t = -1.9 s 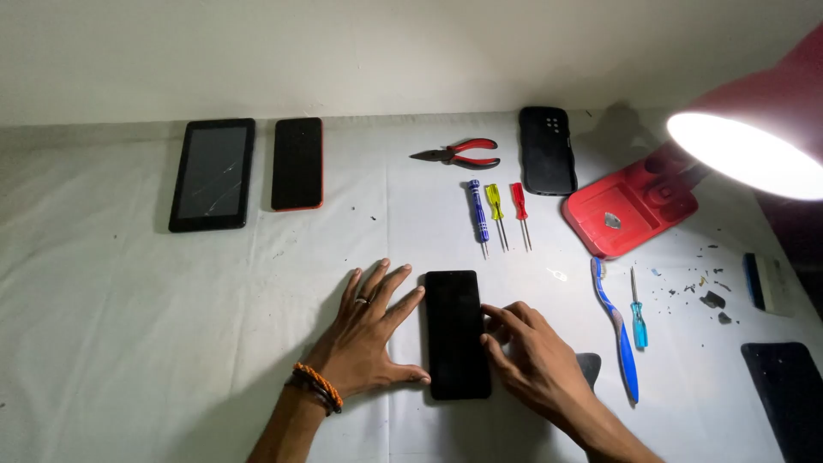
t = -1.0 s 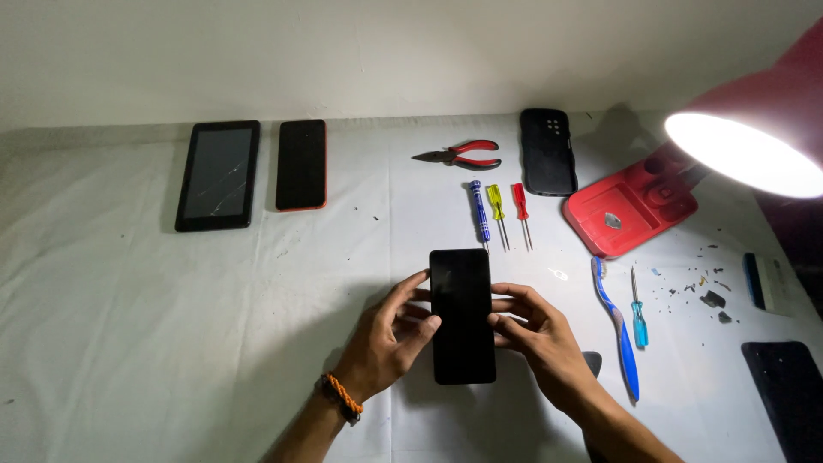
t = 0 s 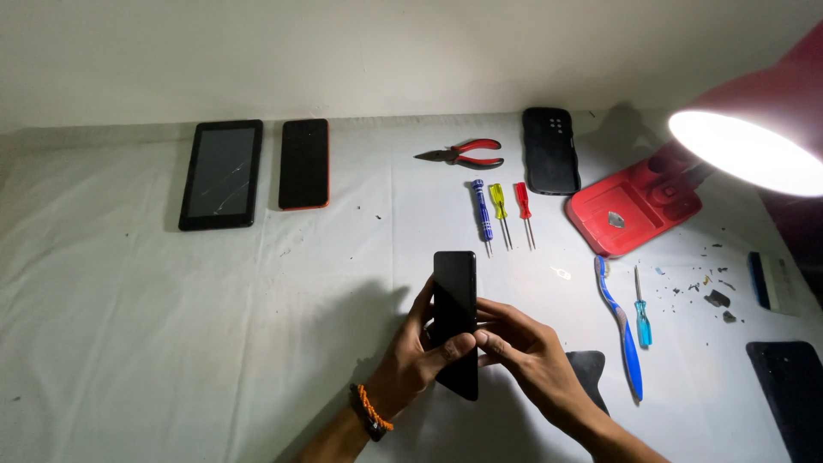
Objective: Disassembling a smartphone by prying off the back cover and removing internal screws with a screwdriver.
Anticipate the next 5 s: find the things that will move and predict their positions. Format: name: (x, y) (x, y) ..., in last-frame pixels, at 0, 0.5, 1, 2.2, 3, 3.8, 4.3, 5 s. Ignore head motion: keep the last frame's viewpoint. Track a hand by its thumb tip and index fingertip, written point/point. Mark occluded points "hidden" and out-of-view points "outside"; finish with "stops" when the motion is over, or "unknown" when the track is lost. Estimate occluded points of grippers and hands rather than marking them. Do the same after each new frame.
left hand: (469, 338)/(449, 272) (475, 339)/(470, 306) (474, 338)/(448, 275) (432, 301)/(463, 283) (438, 300)/(481, 299) (436, 300)/(489, 302) (450, 307)/(475, 298) (452, 307)/(472, 295)
right hand: (477, 333)/(465, 301) (471, 345)/(458, 306) (481, 329)/(467, 304) (495, 310)/(491, 272) (494, 309)/(490, 271) (494, 309)/(489, 272) (493, 308)/(488, 271) (493, 309)/(480, 286)

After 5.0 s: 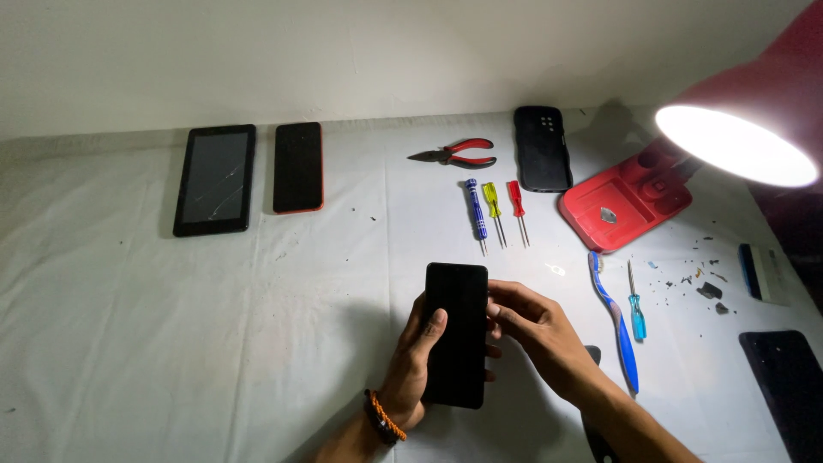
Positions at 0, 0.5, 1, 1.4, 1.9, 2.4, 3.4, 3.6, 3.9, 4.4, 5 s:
smartphone body: (455, 334) (456, 335) (458, 337) (462, 338) (452, 329) (466, 334) (477, 317) stops
black phone screen panel: (455, 334) (456, 335) (458, 340) (466, 338) (449, 328) (456, 338) (291, 324) stops
left hand: (446, 306)/(466, 294) (445, 306)/(465, 290) (445, 305)/(464, 291) (442, 312)/(442, 274) (437, 308)/(444, 306) (442, 314)/(449, 309) (284, 311)/(267, 313) (289, 312)/(258, 306) (290, 316)/(262, 297) (478, 370)/(474, 319) (481, 371)/(474, 318)
right hand: (488, 307)/(474, 285) (491, 304)/(484, 269) (487, 310)/(485, 277) (496, 300)/(495, 268) (486, 306)/(474, 289) (488, 308)/(483, 300) (505, 297)/(503, 286) stops

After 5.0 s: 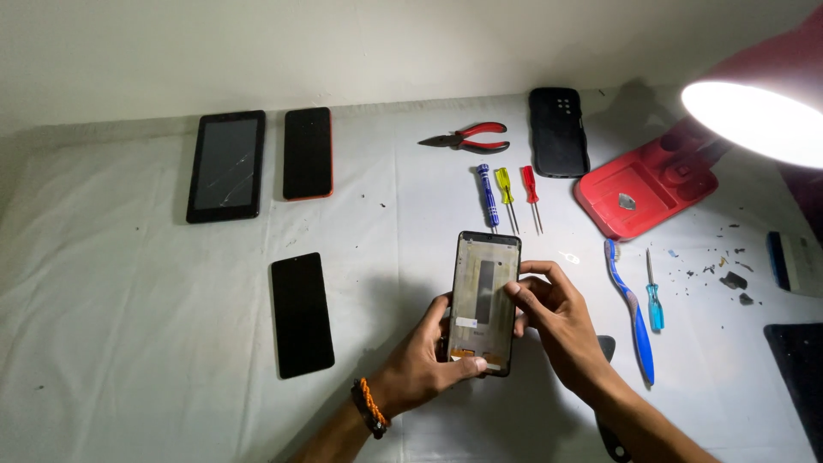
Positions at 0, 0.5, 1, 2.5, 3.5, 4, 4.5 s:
smartphone body: (484, 302) (463, 324) (451, 322) stops
black pry scraper tool: (603, 379) (603, 379) (603, 379) (603, 379) (600, 385) (576, 386) (527, 336)
left hand: (487, 360)/(482, 307) (476, 341)/(454, 264) (440, 326)/(490, 298) (425, 289)/(483, 291) (456, 307)/(465, 289) (462, 313)/(466, 286) (463, 311)/(464, 286)
right hand: (512, 286)/(511, 275) (487, 322)/(474, 287) (512, 304)/(501, 291) (506, 289)/(485, 284) (589, 391)/(610, 354) (570, 381)/(574, 377) (511, 304)/(499, 322)

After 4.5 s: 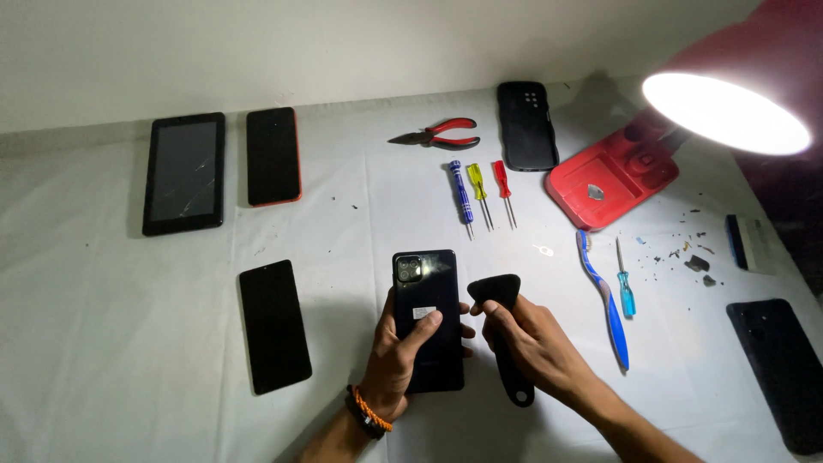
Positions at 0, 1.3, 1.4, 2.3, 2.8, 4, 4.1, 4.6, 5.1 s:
black pry scraper tool: (504, 333) (497, 338) (497, 338) (491, 336) (490, 337) (503, 302) (503, 304) (489, 329) (480, 382)
left hand: (440, 310)/(441, 285) (443, 314)/(438, 289) (443, 313)/(436, 287) (443, 314)/(438, 291) (444, 316)/(441, 294) (450, 319)/(446, 294) (451, 319)/(450, 289) (447, 316)/(441, 293) (431, 299)/(426, 278)
right hand: (488, 300)/(477, 318) (477, 311)/(481, 332) (477, 311)/(479, 331) (474, 312)/(481, 341) (476, 316)/(480, 338) (485, 301)/(471, 293) (483, 305)/(474, 300) (474, 320)/(487, 341) (458, 393)/(472, 420)

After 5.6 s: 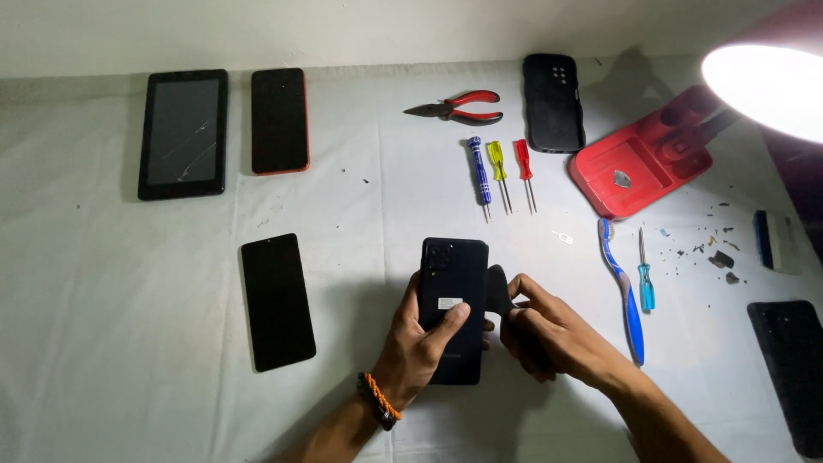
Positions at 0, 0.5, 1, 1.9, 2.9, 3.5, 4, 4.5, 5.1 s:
dark phone back cover with white sticker: (451, 310) (455, 315) (456, 315) (437, 305) (512, 268) (484, 301) (459, 322) (466, 335) (483, 360)
black pry scraper tool: (513, 316) (514, 256) (510, 249) (520, 363) (570, 245) (540, 267) (556, 288) (560, 326) (560, 319)
left hand: (466, 305)/(462, 277) (472, 308)/(462, 288) (473, 308)/(464, 287) (451, 292)/(445, 273) (441, 302)/(431, 266) (437, 285)/(429, 261) (447, 302)/(445, 283) (456, 318)/(447, 305) (463, 325)/(459, 332)
right hand: (513, 312)/(511, 321) (521, 253)/(517, 255) (500, 246)/(494, 252) (529, 357)/(509, 351) (547, 251)/(562, 263) (512, 277)/(520, 285) (560, 295)/(561, 314) (540, 292)/(531, 289) (488, 337)/(469, 335)

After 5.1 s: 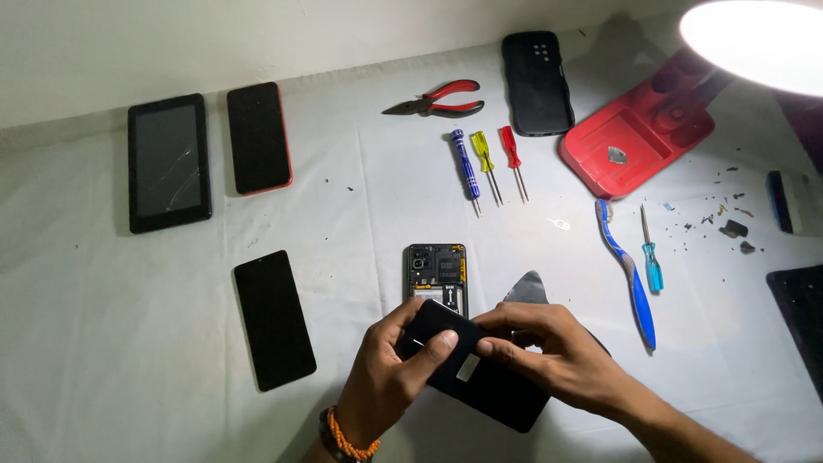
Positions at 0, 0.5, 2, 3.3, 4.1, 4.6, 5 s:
dark phone back cover with white sticker: (475, 368) (470, 374) (469, 370) (208, 340) stops
left hand: (450, 334)/(449, 340) (442, 327)/(439, 347) (444, 321)/(439, 340) (230, 298)/(194, 274) (302, 306)/(263, 278) (302, 308)/(264, 277) (238, 311)/(185, 294)
right hand: (478, 344)/(461, 341) (470, 347)/(458, 341) (471, 352)/(476, 338) (516, 306)/(503, 299) (510, 309)/(498, 306) (509, 318)/(494, 311) (507, 316)/(493, 311)

